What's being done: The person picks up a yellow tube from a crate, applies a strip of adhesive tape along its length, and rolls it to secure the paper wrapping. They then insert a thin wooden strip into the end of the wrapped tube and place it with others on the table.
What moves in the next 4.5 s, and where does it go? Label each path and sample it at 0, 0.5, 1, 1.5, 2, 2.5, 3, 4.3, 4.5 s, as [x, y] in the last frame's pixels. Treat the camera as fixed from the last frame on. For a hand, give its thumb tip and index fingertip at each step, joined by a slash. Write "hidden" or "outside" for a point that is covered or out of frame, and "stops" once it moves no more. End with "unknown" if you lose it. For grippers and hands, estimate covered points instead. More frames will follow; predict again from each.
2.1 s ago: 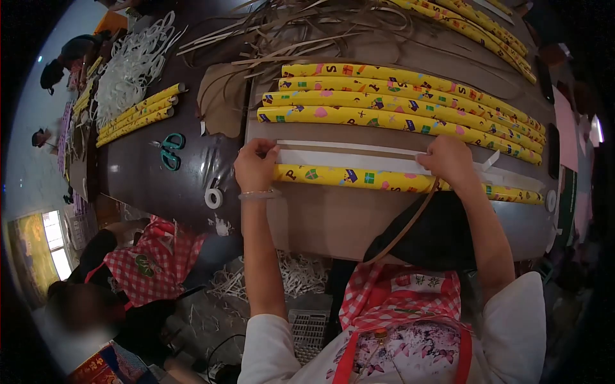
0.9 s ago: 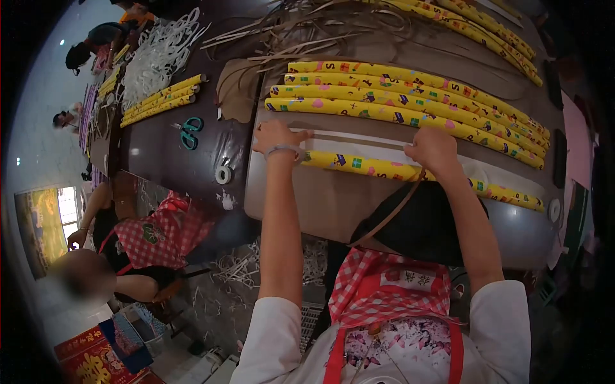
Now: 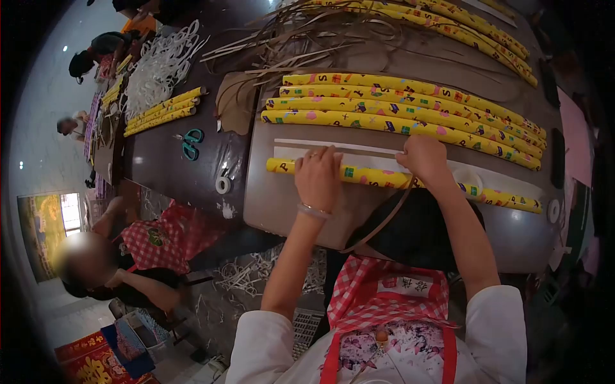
thin brown strip: [394, 152] [404, 155] [410, 160] [412, 164] [410, 164] [409, 165] [413, 165] [420, 160] [425, 161]
white tape backing strip: [468, 177] [468, 177] [447, 173] [477, 190] [514, 204] [534, 212] [524, 219] [537, 226] [537, 226]
left hand: [335, 156]/[329, 147] [346, 160]/[339, 152] [351, 165]/[345, 152] stops
right hand: [401, 159]/[412, 156] [404, 164]/[413, 159] [444, 174]/[451, 165] [481, 188]/[485, 189] [527, 200]/[529, 203] [552, 212]/[554, 209] [560, 219]/[566, 213] [496, 184]/[496, 187] [494, 180]/[497, 182]

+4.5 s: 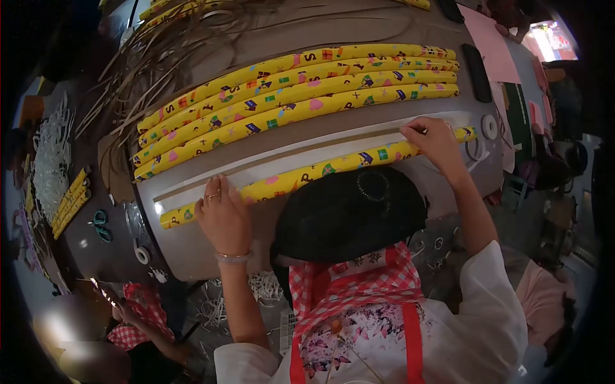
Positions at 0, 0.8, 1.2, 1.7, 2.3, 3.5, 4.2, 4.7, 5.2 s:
thin brown strip: [307, 148] [308, 147] [308, 146] [303, 148] [305, 148] [339, 146] [407, 132] stops
left hand: [231, 189]/[221, 176] [231, 191]/[221, 175] [232, 192]/[221, 176] [232, 190]/[220, 176] [233, 188]/[223, 180] [383, 151]/[379, 143] [407, 148]/[397, 143] [406, 152]/[398, 139] [409, 149]/[395, 138]
right hand: [405, 131]/[409, 130] [398, 127]/[404, 127] [397, 126]/[404, 127] [396, 124]/[404, 121] [396, 126]/[404, 120] [400, 124]/[403, 129] [444, 139]/[440, 133] [462, 147]/[463, 133] [521, 159]/[520, 152]

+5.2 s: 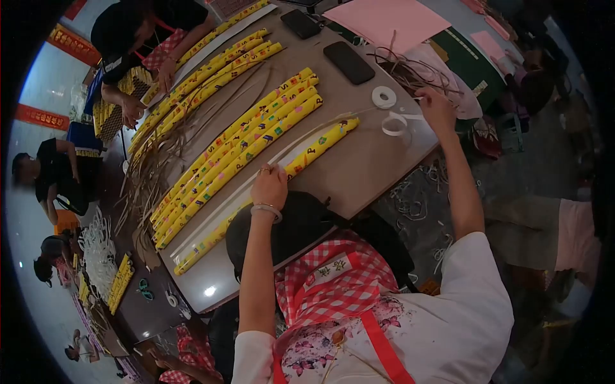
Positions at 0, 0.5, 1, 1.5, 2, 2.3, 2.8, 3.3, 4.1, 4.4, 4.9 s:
white tape backing strip: [396, 123] [489, 162] hidden hidden hidden hidden hidden hidden hidden hidden hidden
right hand: [423, 99]/[419, 94] [517, 157]/[515, 150] [368, 103]/[365, 104] [346, 106]/[346, 110] [343, 108]/[345, 105] [351, 91]/[351, 101] [337, 96]/[339, 98] [350, 106]/[352, 105] [346, 106]/[347, 105] stops

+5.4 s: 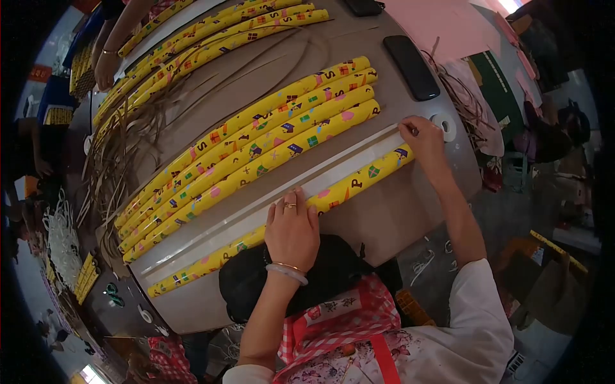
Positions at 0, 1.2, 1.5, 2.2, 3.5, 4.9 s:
yellow patterned paper-wrapped tube: [316, 203] [316, 203] [316, 203] [316, 203] [272, 227] [250, 261]
thin brown strip: [302, 182] [303, 183] [297, 183] [292, 180] [260, 209] [215, 236]
left hand: [313, 209]/[297, 189] [314, 209]/[299, 191] [312, 208]/[298, 191] [312, 207]/[299, 191] [214, 252]/[208, 238] [173, 278]/[183, 265]
right hand: [402, 126]/[404, 123] [404, 125]/[411, 119] [362, 151]/[367, 144] [382, 136]/[386, 130] [389, 185]/[384, 179] [350, 265]/[338, 278]

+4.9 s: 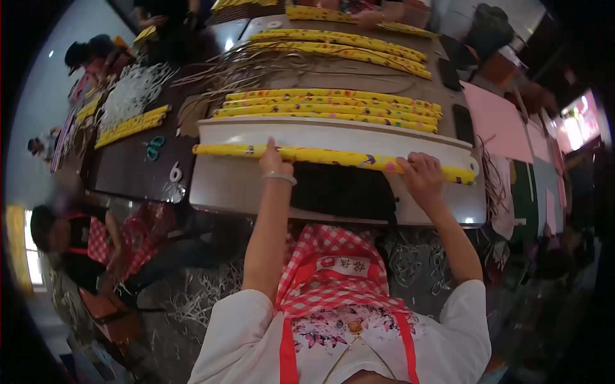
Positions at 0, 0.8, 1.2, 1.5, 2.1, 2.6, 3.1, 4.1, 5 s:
yellow patterned paper-wrapped tube: [332, 157] [336, 190] [326, 201] [321, 210] [304, 208] [304, 216] [302, 211] [304, 216] [307, 218]
left hand: [267, 137]/[274, 141] [228, 152]/[232, 149] [211, 159]/[220, 156] [209, 161]/[222, 160] [218, 164]/[229, 160] [221, 164]/[227, 163] [214, 163]/[225, 165] [202, 169]/[221, 168] [194, 171]/[214, 169]
right hand: [402, 171]/[400, 159] [445, 209]/[441, 204] [435, 230]/[432, 211] [422, 243]/[419, 218] [413, 243]/[397, 232] [417, 250]/[405, 237] [408, 256]/[404, 233] [408, 264]/[404, 236] [405, 252]/[397, 231]

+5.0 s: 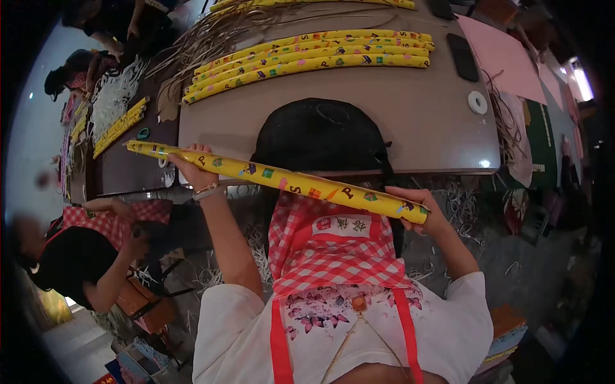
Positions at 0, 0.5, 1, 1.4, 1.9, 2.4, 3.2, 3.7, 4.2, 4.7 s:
yellow patterned paper-wrapped tube: [283, 180] [300, 167] [301, 147] [306, 102] [282, 96] [276, 99] [288, 106] [290, 111] [275, 115] [276, 113]
thin brown strip: hidden [301, 156] [303, 134] [306, 85] [280, 81] [273, 86] [285, 88] [287, 89] [273, 90] [273, 91]
left hand: [165, 156]/[185, 149] [168, 151]/[186, 138] [167, 143]/[183, 132] [195, 116]/[207, 104] [214, 103]/[229, 104] [224, 103]/[228, 119] [243, 124]/[242, 109] [242, 129]/[241, 113] [251, 131]/[247, 114] [251, 130]/[246, 115]
right hand: [401, 210]/[389, 185] [412, 172]/[388, 175] [436, 170]/[425, 159] [435, 99]/[424, 106] [424, 92]/[421, 96] [433, 93]/[431, 97] [428, 91]/[427, 100] [360, 74]/[362, 69] [299, 94]/[296, 92] [300, 94]/[297, 92]

